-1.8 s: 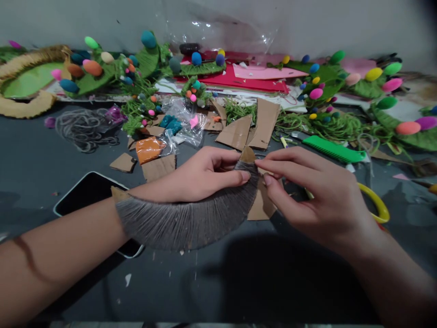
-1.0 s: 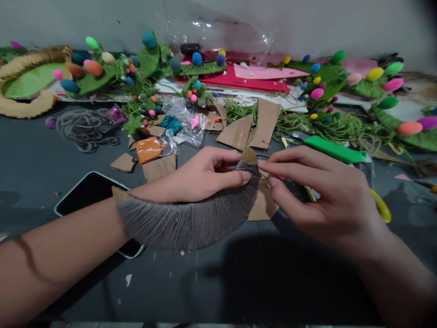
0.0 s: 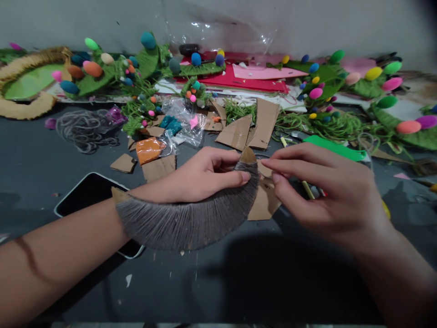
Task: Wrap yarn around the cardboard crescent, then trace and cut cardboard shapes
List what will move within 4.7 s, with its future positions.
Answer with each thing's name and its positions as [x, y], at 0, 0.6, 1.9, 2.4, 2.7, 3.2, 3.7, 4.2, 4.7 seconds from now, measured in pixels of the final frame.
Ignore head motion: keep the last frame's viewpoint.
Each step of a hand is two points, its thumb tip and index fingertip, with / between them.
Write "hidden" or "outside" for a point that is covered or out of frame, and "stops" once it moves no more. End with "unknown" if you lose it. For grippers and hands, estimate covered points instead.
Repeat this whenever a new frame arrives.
right hand: [275, 178]/[261, 167] [273, 181]/[258, 170] [266, 184]/[253, 172] [266, 181]/[254, 168] [264, 182]/[254, 171] [265, 181]/[255, 172] [264, 183]/[253, 174] [268, 181]/[258, 170] [260, 187]/[250, 162]

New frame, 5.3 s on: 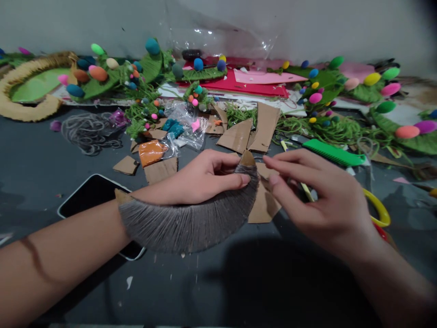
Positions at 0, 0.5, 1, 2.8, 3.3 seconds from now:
cardboard crescent wrapped in grey yarn: [195, 228] [122, 190] [42, 191] [246, 201] [246, 201]
tangled bundle of grey yarn: [89, 132] hidden hidden [86, 124] [167, 173]
left hand: [254, 180]/[243, 187] [171, 106]/[196, 105] [63, 114]/[106, 108] [95, 113]/[101, 103] [183, 159]/[177, 150]
right hand: [271, 178]/[258, 164] [284, 164]/[312, 194] [272, 171]/[276, 183] unknown

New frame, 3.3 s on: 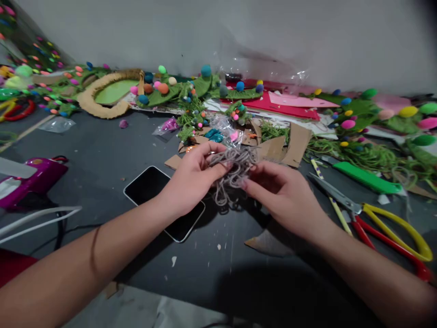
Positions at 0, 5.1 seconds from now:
tangled bundle of grey yarn: [234, 171] [128, 140]
left hand: [235, 163]/[229, 154] [130, 113]/[136, 109]

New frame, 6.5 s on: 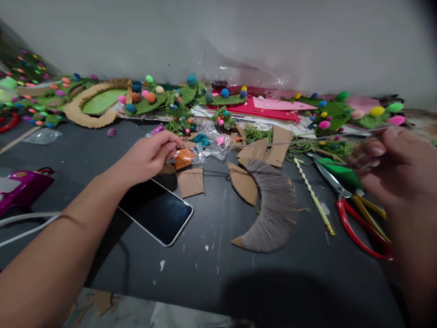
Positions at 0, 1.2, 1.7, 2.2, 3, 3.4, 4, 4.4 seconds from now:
tangled bundle of grey yarn: [188, 153] [115, 151] [117, 154] [113, 154] [96, 156] [90, 158] [97, 156] [97, 158]
left hand: [174, 147]/[179, 149] [114, 128]/[116, 126] [115, 125]/[117, 125] [205, 152]/[205, 124] [178, 118]/[181, 127] [180, 128]/[177, 133] [171, 122]/[169, 130] [174, 127]/[171, 134]

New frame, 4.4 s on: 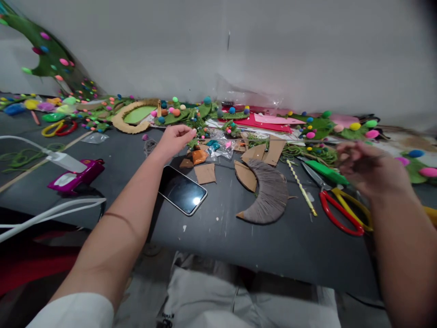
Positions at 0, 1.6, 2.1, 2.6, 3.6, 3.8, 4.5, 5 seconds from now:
tangled bundle of grey yarn: [150, 149] [391, 163] [356, 156] [374, 152] [274, 185] [276, 184] [298, 177] [280, 181]
left hand: [198, 132]/[194, 138] [185, 132]/[182, 141] [188, 135]/[185, 142] [197, 136]/[191, 146] [247, 175]/[253, 167] [244, 173]/[248, 168] [217, 156]/[222, 146] [249, 179]/[256, 178]
right hand: [354, 144]/[355, 160] [409, 132]/[407, 152] unknown

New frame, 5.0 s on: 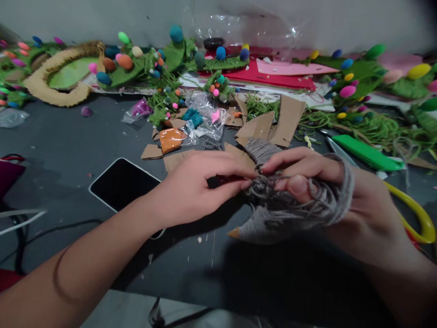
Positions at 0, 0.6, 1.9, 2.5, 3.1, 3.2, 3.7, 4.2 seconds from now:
tangled bundle of grey yarn: [311, 196] [307, 192] [284, 193] [295, 194] [287, 193] [287, 196] [301, 185] [303, 189]
left hand: [246, 183]/[258, 180] [229, 165]/[250, 151] [252, 185]/[263, 168] [246, 174]/[252, 174] [249, 186]/[261, 176] [249, 187]/[261, 176] [237, 170]/[248, 168] [210, 165]/[221, 161]
right hand: [284, 184]/[282, 195] [285, 182]/[279, 188] [258, 182]/[256, 189] [269, 178]/[261, 177] [262, 189]/[257, 187] [257, 192]/[252, 184] [271, 173]/[266, 171] [271, 177]/[266, 169]

